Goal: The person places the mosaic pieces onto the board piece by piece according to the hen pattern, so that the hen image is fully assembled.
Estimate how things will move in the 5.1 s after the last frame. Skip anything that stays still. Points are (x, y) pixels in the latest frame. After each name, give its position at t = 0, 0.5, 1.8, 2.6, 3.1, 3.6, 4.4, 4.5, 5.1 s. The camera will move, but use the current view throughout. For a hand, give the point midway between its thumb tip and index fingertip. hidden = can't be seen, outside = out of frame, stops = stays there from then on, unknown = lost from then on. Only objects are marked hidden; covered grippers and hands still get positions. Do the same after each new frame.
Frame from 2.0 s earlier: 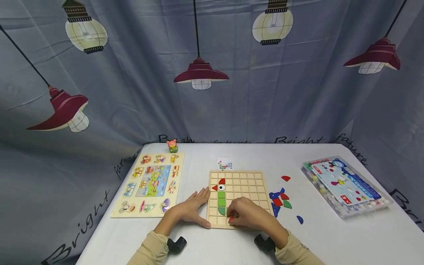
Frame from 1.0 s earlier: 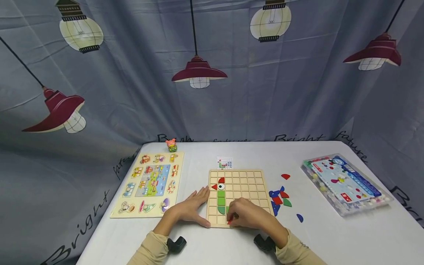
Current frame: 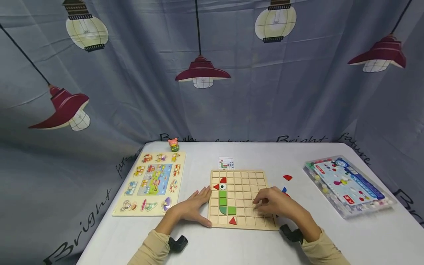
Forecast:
green quarter-circle piece: (289, 203) (289, 203) (291, 205) (292, 206) (288, 204) (272, 202) (250, 205) (247, 207) (242, 210)
right hand: (260, 209) (285, 207) (293, 209) (295, 209) (290, 208) (275, 205) (253, 208) (250, 209) (245, 212)

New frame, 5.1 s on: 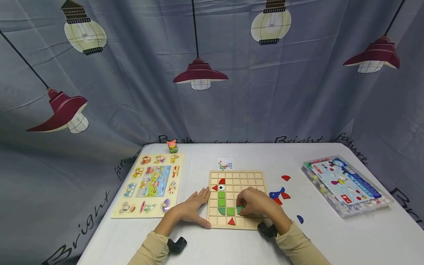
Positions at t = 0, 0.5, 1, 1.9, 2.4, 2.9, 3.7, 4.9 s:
right hand: (243, 213) (242, 214) (241, 214) (244, 211) (268, 192) (290, 188) (294, 180) (290, 174)

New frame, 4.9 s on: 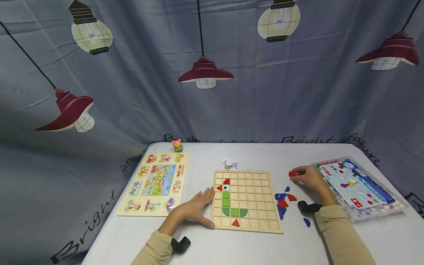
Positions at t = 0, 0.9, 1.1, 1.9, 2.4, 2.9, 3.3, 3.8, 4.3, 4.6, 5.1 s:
red quarter-circle piece: (293, 174) (290, 176) (286, 178) (254, 186) (237, 197) (235, 204) stops
right hand: (297, 176) (294, 178) (289, 180) (257, 189) (241, 200) (239, 207) (239, 206) (238, 206) (240, 203) (249, 200) (262, 204)

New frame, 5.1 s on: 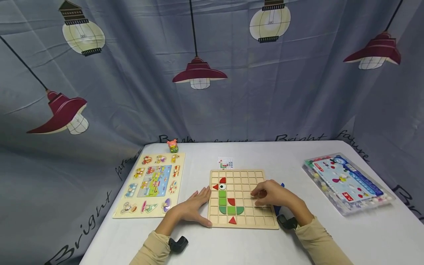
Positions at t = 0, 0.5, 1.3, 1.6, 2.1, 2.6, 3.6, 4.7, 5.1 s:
red square piece: hidden hidden (279, 201) (281, 200) (282, 198) (282, 197) (250, 193) (238, 202) (239, 202)
right hand: (258, 202) (274, 202) (284, 205) (286, 203) (287, 201) (287, 199) (254, 195) (242, 204) (243, 203)

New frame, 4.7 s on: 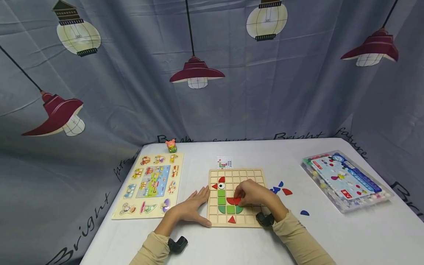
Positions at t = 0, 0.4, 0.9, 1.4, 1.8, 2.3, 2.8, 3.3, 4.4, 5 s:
right hand: (241, 204) (242, 203) (242, 203) (247, 197) (258, 193) (274, 186) (290, 190) (290, 193) (295, 196) (292, 197)

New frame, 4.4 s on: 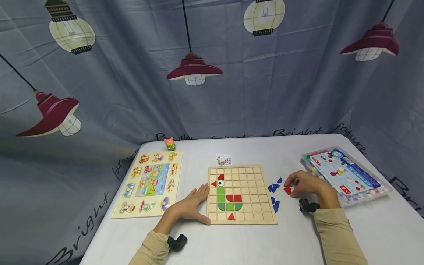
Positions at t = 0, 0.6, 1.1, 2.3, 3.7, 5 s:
red quarter-circle piece: (288, 190) (287, 190) (284, 186) (246, 198) stops
right hand: (294, 193) (291, 194) (287, 190) (250, 201) (255, 186) (285, 180)

